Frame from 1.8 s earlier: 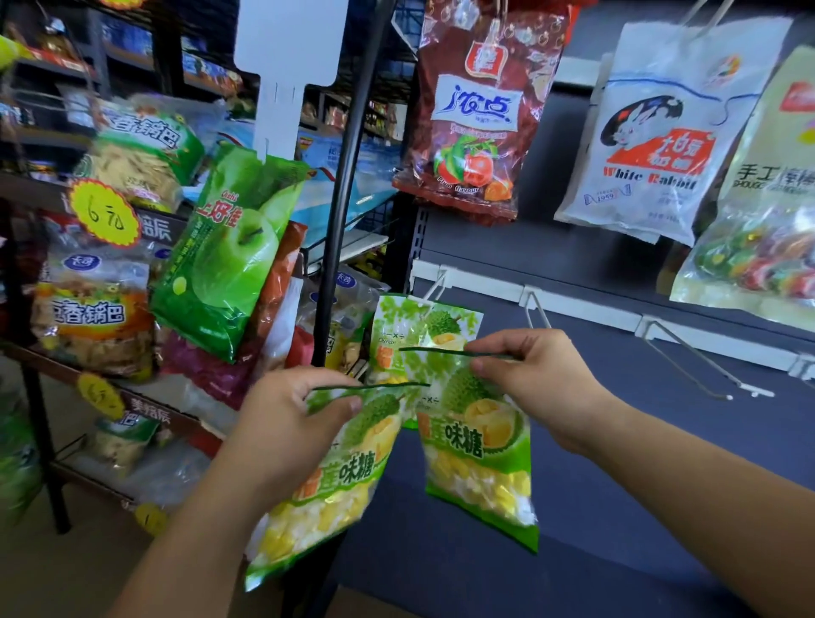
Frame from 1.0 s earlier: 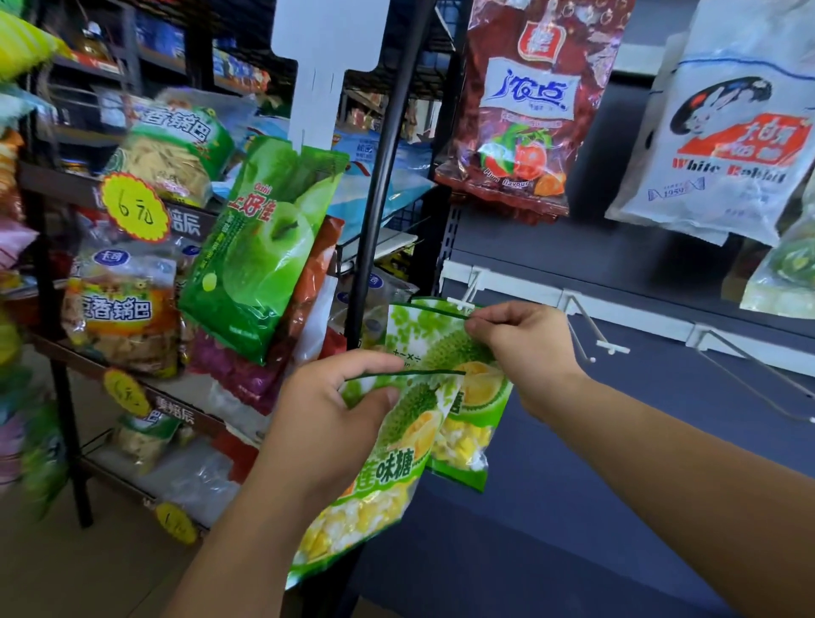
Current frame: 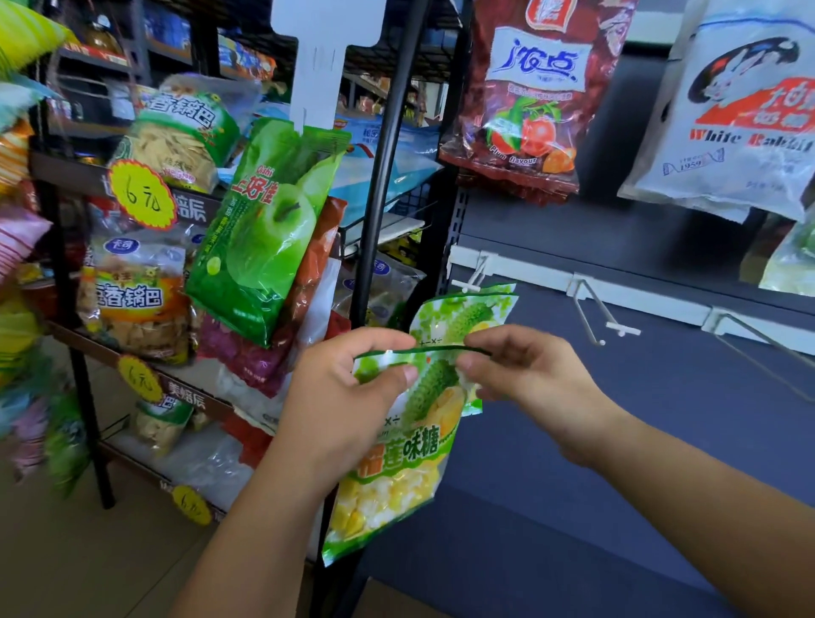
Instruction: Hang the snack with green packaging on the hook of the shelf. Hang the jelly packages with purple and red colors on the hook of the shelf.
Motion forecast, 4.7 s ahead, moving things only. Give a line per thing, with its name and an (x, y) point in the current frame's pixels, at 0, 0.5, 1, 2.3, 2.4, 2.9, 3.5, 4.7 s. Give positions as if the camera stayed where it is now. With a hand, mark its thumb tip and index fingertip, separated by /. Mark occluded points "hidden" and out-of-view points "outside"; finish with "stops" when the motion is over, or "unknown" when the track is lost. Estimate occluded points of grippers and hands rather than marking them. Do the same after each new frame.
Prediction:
green durian candy bag: (397, 449) (456, 400) (454, 377) (444, 360) stops
left hand: (412, 364)/(414, 344) (416, 350)/(393, 305) (437, 366)/(425, 334) outside outside outside outside outside
right hand: (463, 359)/(465, 351) (481, 319)/(486, 330) (478, 296)/(488, 319) outside outside outside outside outside

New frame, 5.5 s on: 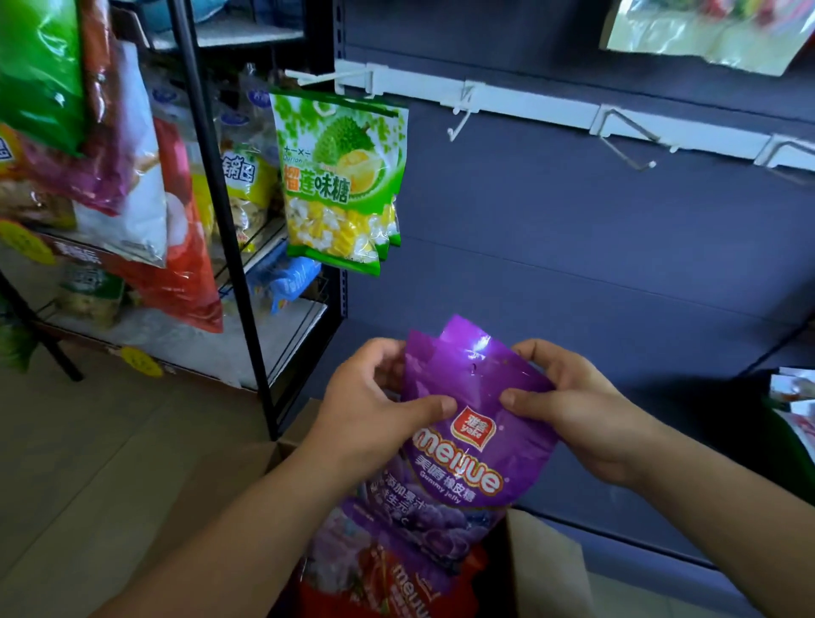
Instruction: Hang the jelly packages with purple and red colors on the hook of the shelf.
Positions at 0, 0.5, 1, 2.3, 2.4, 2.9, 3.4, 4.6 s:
purple gummy jelly bag: (490, 363) (556, 394) (562, 335) (420, 134) (407, 115) (407, 115) (407, 115) hidden
purple gummy jelly bag: hidden hidden hidden hidden hidden hidden (488, 241) (437, 152)
purple gummy jelly bag: (456, 465) (436, 428) (425, 387) (409, 323) (406, 325) (404, 327) (377, 259) (413, 300)
left hand: (455, 409)/(425, 360) (433, 372)/(434, 348) (416, 308)/(421, 306) (385, 221)/(389, 213) (387, 225)/(375, 212) (372, 215)/(368, 219) (359, 200)/(357, 200) (364, 187)/(365, 174)
right hand: (501, 400)/(498, 374) (539, 360)/(535, 357) (561, 299)/(563, 306) (483, 135)/(508, 127) (489, 172)/(511, 154) (465, 243)/(473, 238) (495, 169)/(498, 160) (434, 191)/(435, 194)

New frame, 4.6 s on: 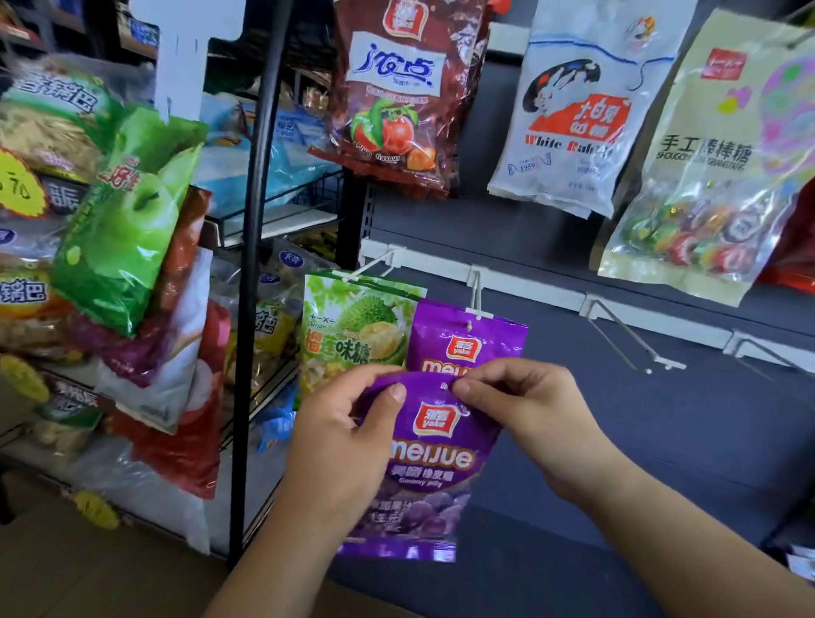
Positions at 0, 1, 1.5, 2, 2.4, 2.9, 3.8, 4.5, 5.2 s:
purple gummy jelly bag: (420, 465) (457, 373) stops
red gummy jelly bag: hidden hidden outside outside outside outside outside outside (652, 541)
left hand: (399, 386)/(401, 374) (411, 436)/(393, 406) (372, 560)/(360, 506) outside outside outside outside outside/(443, 597) (557, 522)/(546, 535)
right hand: (461, 388)/(462, 391) (446, 427)/(447, 389) (431, 497)/(433, 464) outside outside outside outside outside/(504, 593) (648, 477)/(642, 473)

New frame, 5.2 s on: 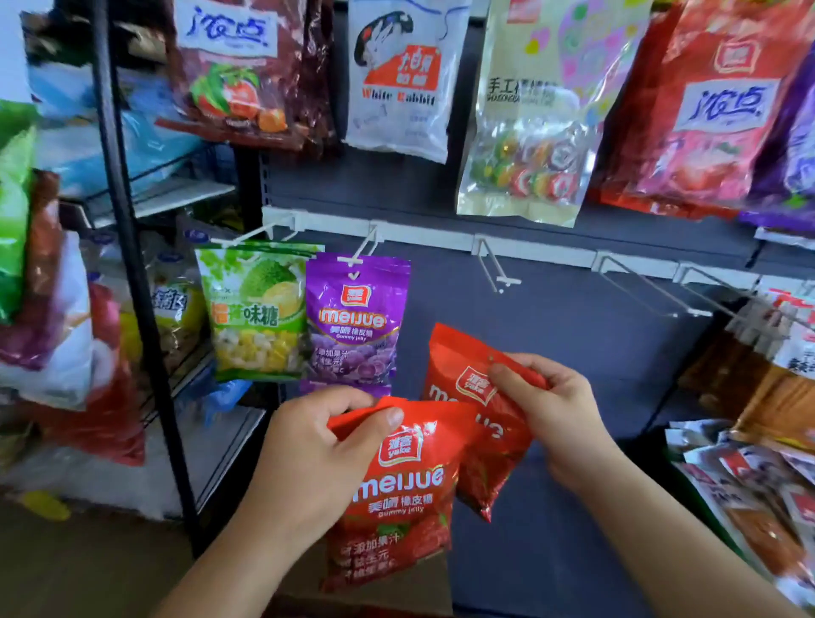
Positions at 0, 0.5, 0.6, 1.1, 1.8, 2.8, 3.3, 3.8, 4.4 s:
red gummy jelly bag: (481, 414) (516, 347) (515, 344) (497, 330) (481, 276) (481, 276) (481, 276) (481, 276) hidden
red gummy jelly bag: (397, 491) (446, 416) (447, 412) (438, 413) (433, 421) (431, 408) (431, 413) (477, 393) (489, 356)
left hand: (397, 410)/(389, 421) (452, 337)/(441, 347) (455, 331)/(444, 342) (449, 334)/(440, 343) (443, 346)/(435, 346) (448, 344)/(443, 337) (446, 343)/(448, 339) (457, 332)/(455, 314) (450, 354)/(448, 332)
right hand: (491, 371)/(486, 369) (515, 302)/(516, 305) (516, 295)/(514, 299) (504, 293)/(501, 296) (522, 299)/(547, 305) (520, 293)/(517, 298) (518, 289)/(550, 286) (501, 321)/(498, 321) (507, 291)/(513, 296)

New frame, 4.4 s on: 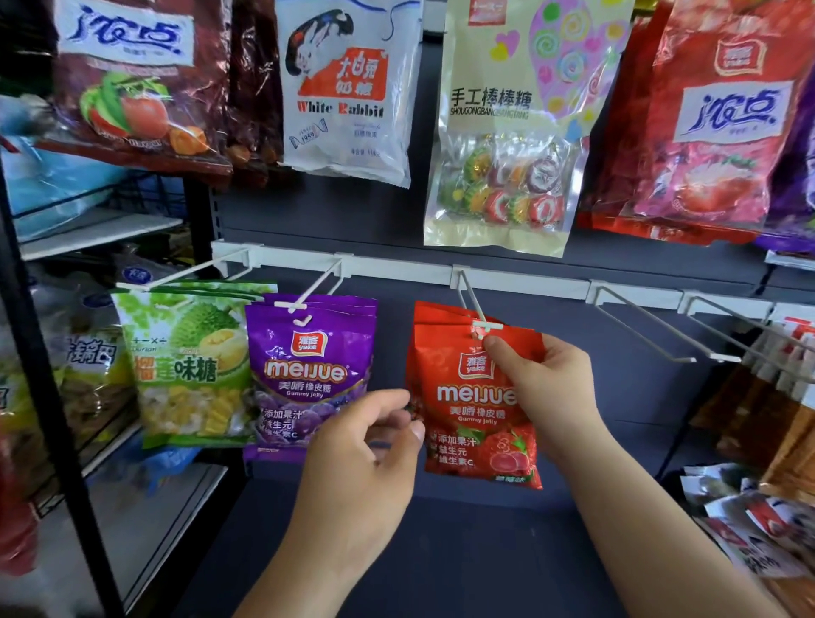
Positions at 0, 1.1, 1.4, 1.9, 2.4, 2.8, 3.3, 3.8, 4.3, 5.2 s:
red gummy jelly bag: (476, 401) (466, 374) stops
red gummy jelly bag: hidden outside outside outside outside outside outside outside outside (489, 575)
left hand: (416, 423)/(414, 394) outside outside outside outside outside outside outside outside (391, 575)/(394, 564)
right hand: (487, 337)/(495, 342) outside outside outside outside outside outside outside outside (459, 534)/(454, 504)

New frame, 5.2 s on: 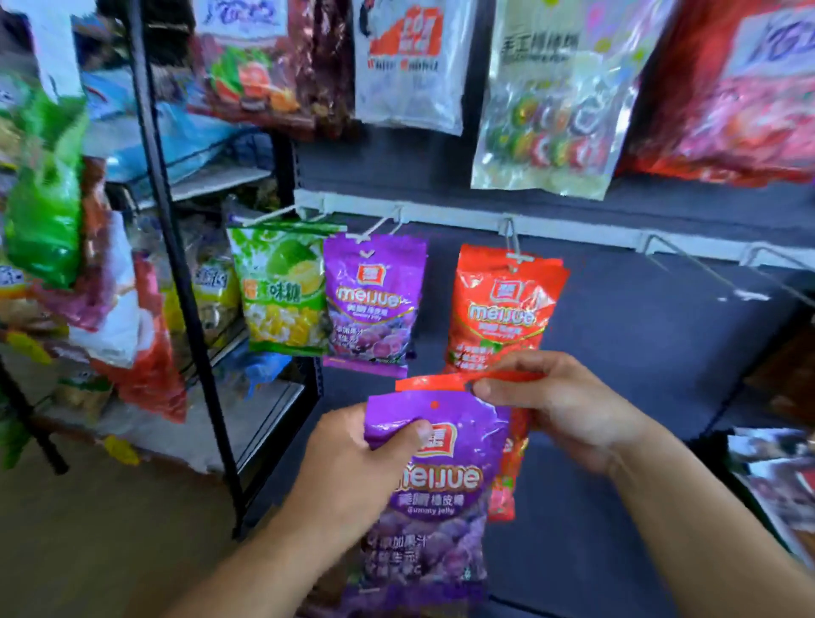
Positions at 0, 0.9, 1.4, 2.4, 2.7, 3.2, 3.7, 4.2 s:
red gummy jelly bag: (499, 440) (501, 338) (504, 340) (520, 332) stops
purple gummy jelly bag: (430, 497) (435, 405) (433, 398) (384, 387) (365, 338) (367, 327) (379, 327) (391, 309)
left hand: (426, 427)/(428, 421) (457, 333)/(457, 330) (451, 325)/(453, 321) (366, 305)/(356, 305) (357, 262)/(347, 260) (352, 248)/(346, 248) (358, 250)/(352, 249) (334, 310)/(318, 298)
right hand: (476, 402)/(477, 388) (516, 262)/(514, 265) (519, 265)/(520, 268) (393, 297)/(381, 307) (393, 270)/(390, 304) (393, 259)/(378, 270) (410, 261)/(397, 278) (344, 319)/(352, 305)

